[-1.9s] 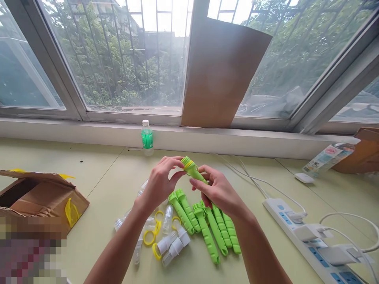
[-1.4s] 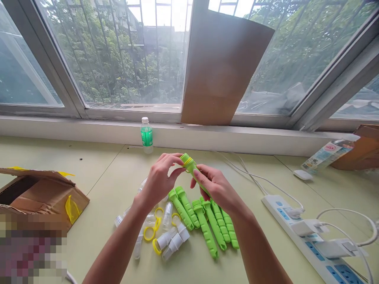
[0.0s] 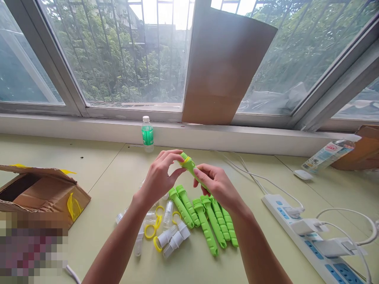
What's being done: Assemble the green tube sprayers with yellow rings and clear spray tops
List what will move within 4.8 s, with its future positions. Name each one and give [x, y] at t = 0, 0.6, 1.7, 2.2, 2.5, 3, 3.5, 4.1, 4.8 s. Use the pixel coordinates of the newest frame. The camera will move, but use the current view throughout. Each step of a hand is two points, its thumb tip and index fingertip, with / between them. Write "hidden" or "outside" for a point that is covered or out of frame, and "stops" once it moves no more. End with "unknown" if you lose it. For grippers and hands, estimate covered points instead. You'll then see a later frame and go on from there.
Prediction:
right hand: [193, 170]/[192, 178] [194, 171]/[190, 175] [190, 176]/[193, 174] [190, 178]/[194, 173] [194, 172]/[192, 176] [192, 173]/[191, 176] [192, 174]/[192, 175] [195, 171]/[192, 180] [195, 172]/[194, 185]

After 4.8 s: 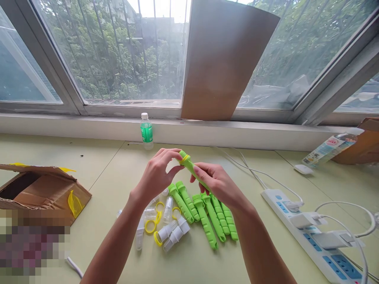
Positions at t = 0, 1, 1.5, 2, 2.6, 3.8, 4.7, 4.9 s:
yellow ring: [185, 159] [186, 159] [188, 158] [189, 157] [189, 157] [184, 166] stops
white spray top: hidden hidden [162, 192] [162, 192] [166, 186] [165, 155] [166, 159] [167, 159]
left hand: [183, 166]/[184, 162] [186, 171]/[183, 163] [183, 170]/[177, 142] [170, 179]/[167, 170] [165, 184]/[168, 181] [160, 152]/[154, 142] [166, 157]/[160, 144] [167, 157]/[161, 144]
right hand: [194, 167]/[193, 181] [189, 178]/[192, 170] [193, 171]/[193, 170] [193, 172]/[195, 171] [194, 171]/[195, 171] [192, 178]/[187, 168] [191, 176]/[183, 173] [193, 174]/[189, 184]

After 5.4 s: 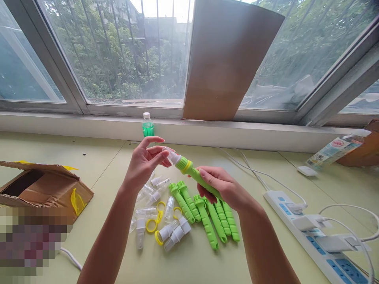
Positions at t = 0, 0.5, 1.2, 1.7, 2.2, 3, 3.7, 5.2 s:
left hand: [170, 153]/[165, 143] [171, 152]/[166, 142] [170, 153]/[169, 149] [170, 153]/[168, 148] [171, 153]/[167, 143] [172, 155]/[165, 144] [162, 146]/[160, 140] [169, 176]/[165, 171]

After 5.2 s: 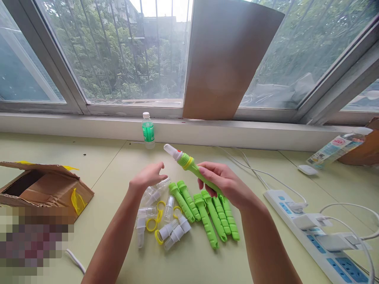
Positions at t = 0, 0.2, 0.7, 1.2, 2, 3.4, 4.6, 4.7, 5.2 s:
yellow ring: [188, 163] [188, 163] [190, 163] [189, 163] [188, 164] [182, 168] stops
white spray top: [172, 152] [172, 152] [173, 152] [173, 152] [171, 152] [167, 160] stops
clear plastic cap: [163, 184] [163, 184] [169, 182] [167, 168] [150, 141] [166, 159] hidden hidden hidden
left hand: [168, 176]/[165, 171] [168, 177]/[166, 172] [172, 189]/[172, 182] [168, 174]/[169, 162] [153, 142]/[145, 130] [172, 157]/[166, 148] [171, 162]/[167, 148] stops
right hand: [199, 169]/[195, 180] [199, 168]/[195, 180] [200, 168]/[199, 181] [200, 168]/[200, 181] [198, 169]/[194, 180] [191, 182]/[192, 174] [195, 183]/[200, 175] [197, 178]/[200, 179] [198, 174]/[200, 184]

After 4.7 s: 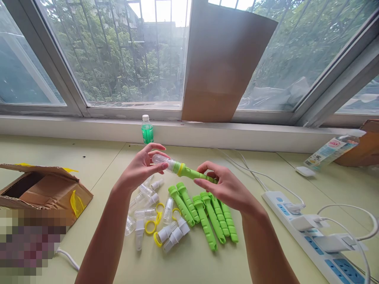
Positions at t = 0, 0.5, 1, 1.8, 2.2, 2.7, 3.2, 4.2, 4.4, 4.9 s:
green ribbed tube: [195, 174] [195, 175] [196, 176] [195, 173] [190, 179] [189, 174] [186, 175] [185, 170] [183, 172] [186, 180]
yellow ring: [181, 170] [180, 169] [181, 170] [178, 170] [176, 174] [174, 171] [172, 171] [172, 169] [169, 170] [174, 177]
white spray top: [166, 163] [166, 163] [166, 167] [163, 167] [164, 169] [161, 169] [160, 167] [159, 166] [157, 167] [162, 173]
clear plastic cap: [163, 162] [163, 162] [163, 166] [161, 166] [162, 168] [159, 169] [158, 166] [156, 166] [156, 166] [155, 172]
left hand: [169, 164]/[166, 150] [170, 164]/[167, 150] [170, 158]/[168, 151] [162, 145]/[167, 153] [165, 150]/[161, 153] [162, 146]/[165, 157] [165, 151]/[162, 155] [151, 143]/[161, 154] [154, 143]/[156, 156] [156, 158]/[156, 163]
right hand: [195, 179]/[198, 180] [196, 176]/[198, 185] [192, 183]/[193, 177] [192, 178]/[189, 171] [189, 179]/[187, 187] [189, 180]/[185, 172] [184, 179]/[182, 174] [189, 175]/[182, 167] [184, 178]/[180, 168] [182, 187]/[175, 179]

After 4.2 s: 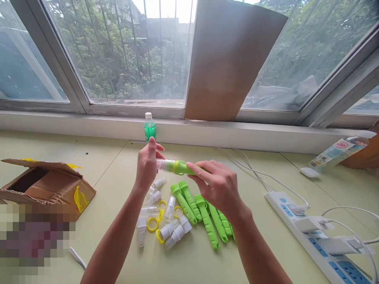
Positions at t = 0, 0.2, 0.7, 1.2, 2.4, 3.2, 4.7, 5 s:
green ribbed tube: [189, 169] [186, 171] [190, 179] [180, 175] [184, 176] [180, 170] [178, 178] [180, 178]
yellow ring: [176, 167] [172, 168] [177, 175] [167, 170] [171, 171] [169, 167] [166, 172] [169, 173]
white spray top: [162, 164] [161, 165] [166, 171] [157, 165] [161, 167] [159, 163] [158, 168] [160, 168]
left hand: [155, 140]/[165, 152] [158, 141]/[160, 154] [161, 155]/[160, 161] [157, 142]/[154, 153] [160, 146]/[157, 155] [157, 140]/[155, 153] [154, 144]/[154, 156] [164, 149]/[159, 155]
right hand: [193, 174]/[186, 165] [188, 176]/[183, 167] [186, 185]/[179, 177] [179, 180]/[176, 169] [178, 181]/[173, 175] [181, 175]/[177, 164] [173, 182]/[167, 173] [176, 182]/[167, 172]

